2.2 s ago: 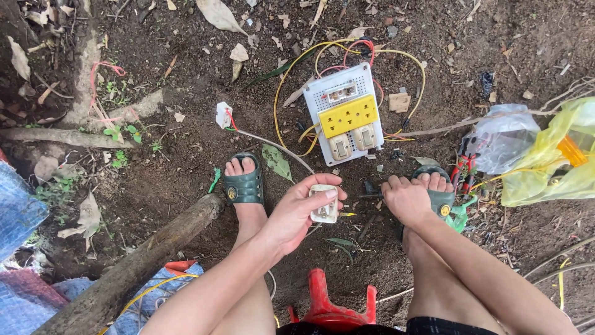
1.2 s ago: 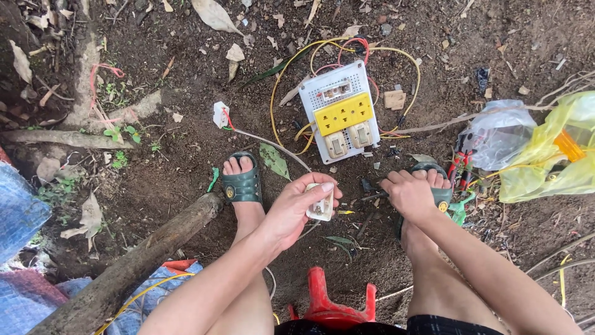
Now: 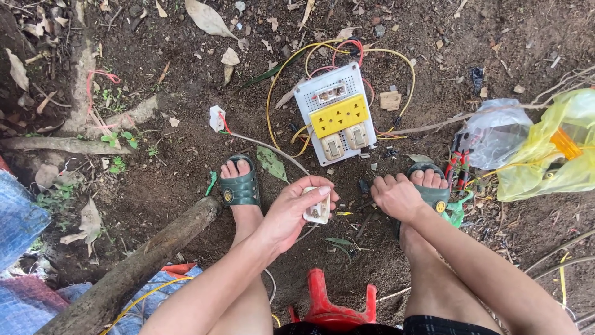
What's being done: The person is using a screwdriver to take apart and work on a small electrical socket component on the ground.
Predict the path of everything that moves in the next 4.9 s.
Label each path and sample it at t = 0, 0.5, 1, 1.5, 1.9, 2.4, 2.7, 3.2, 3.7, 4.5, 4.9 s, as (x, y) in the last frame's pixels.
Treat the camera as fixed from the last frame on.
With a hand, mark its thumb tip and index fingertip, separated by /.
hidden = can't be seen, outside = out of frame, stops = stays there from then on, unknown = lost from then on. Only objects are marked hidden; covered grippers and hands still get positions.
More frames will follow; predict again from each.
small white socket component: (317, 206) (323, 207) (340, 210) (340, 211) (332, 215) (338, 223) (346, 230) (351, 235) (355, 211) (365, 208) (365, 209)
black-handled screwdriver: hidden (400, 187) (392, 197) (393, 201) (500, 175) (438, 220) (436, 215) (402, 215) (407, 240) (389, 236) (390, 239)
left hand: (327, 190)/(334, 187) (344, 210)/(349, 204) (362, 213)/(366, 210) (365, 219)/(363, 208) (351, 199)/(350, 206) (351, 201)/(352, 215) (359, 204)/(362, 221) (365, 207)/(365, 223) (361, 198)/(367, 191) (367, 207)/(379, 192) (364, 202)/(375, 190)
right hand: (379, 194)/(380, 194) (371, 198)/(372, 187) (363, 210)/(365, 197) (362, 205)/(364, 198) (473, 160)/(475, 150) (430, 228)/(437, 211) (411, 210)/(401, 202) (370, 219)/(366, 212) (376, 236)/(375, 226) (371, 226)/(371, 220) (371, 225)/(371, 215)

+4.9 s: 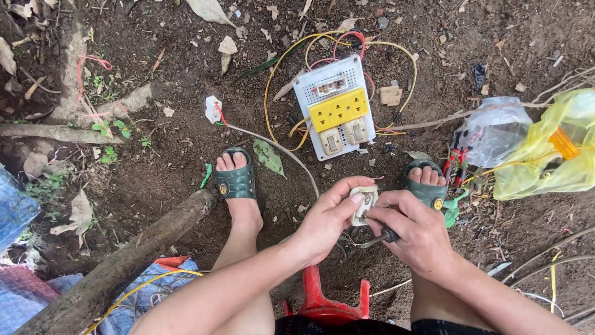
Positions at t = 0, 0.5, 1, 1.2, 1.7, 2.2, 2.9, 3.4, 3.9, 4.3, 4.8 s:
small white socket component: (363, 205) (365, 204) (368, 205) (368, 205) (359, 199) (354, 195) (354, 197) (355, 197) (351, 195) stops
black-handled screwdriver: (388, 235) (380, 247) (387, 247) (389, 247) (425, 213) (416, 224) (400, 230) (393, 231) (391, 227) (392, 227) (387, 222)
left hand: (362, 198)/(373, 185) (361, 197)/(374, 185) (363, 197)/(376, 185) (363, 196)/(376, 186) (358, 196)/(366, 176) (352, 225)/(361, 170) (354, 225)/(364, 174) (351, 226)/(363, 167) (350, 222)/(362, 171) stops
right hand: (369, 221)/(369, 211) (370, 224)/(371, 213) (374, 223)/(373, 214) (373, 222)/(372, 214) (403, 221)/(409, 192) (430, 245)/(426, 220) (411, 255)/(409, 239) (413, 274)/(415, 253) (408, 277)/(414, 239) (409, 267)/(414, 234) (405, 261)/(408, 237)

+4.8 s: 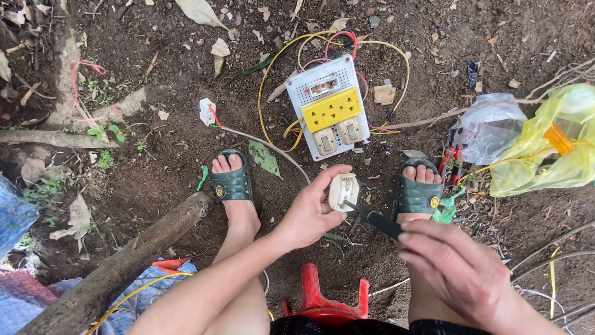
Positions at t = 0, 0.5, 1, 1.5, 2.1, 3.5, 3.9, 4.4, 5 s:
small white socket component: (344, 192) (342, 191) (340, 189) (334, 184) (333, 185) (329, 185) (327, 183) (330, 190) (332, 193)
black-handled screwdriver: (380, 221) (378, 221) (377, 216) (375, 208) (374, 210) (372, 215) (366, 208) (365, 225) (376, 228)
left hand: (344, 220)/(353, 170) (343, 219)/(352, 170) (341, 216)/(351, 168) (334, 209)/(343, 162) (333, 211)/(341, 165) (330, 210)/(337, 164) (330, 210)/(334, 163) (333, 216)/(338, 169) (333, 221)/(341, 173)
right hand: (400, 260)/(402, 237) (398, 261)/(395, 238) (404, 251)/(396, 234) (406, 241)/(398, 218) (399, 239)/(397, 218) (385, 244)/(391, 213) (395, 236)/(384, 210) (375, 266)/(373, 241) (389, 260)/(395, 241)

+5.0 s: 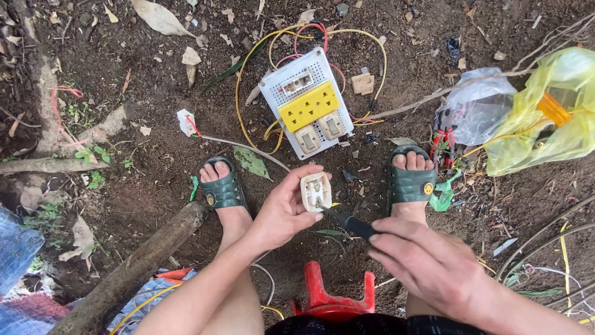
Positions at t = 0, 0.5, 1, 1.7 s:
small white socket component: (316, 192) (317, 193) (343, 211) (342, 215)
black-handled screwdriver: (357, 226) (405, 167) (361, 173) (386, 200)
left hand: (320, 220)/(322, 170) (325, 223)/(321, 171) (341, 232)/(357, 184) (338, 243)/(347, 175)
right hand: (372, 257)/(376, 238) (425, 173)/(420, 173) (364, 191)/(350, 184) (356, 214)/(348, 197)

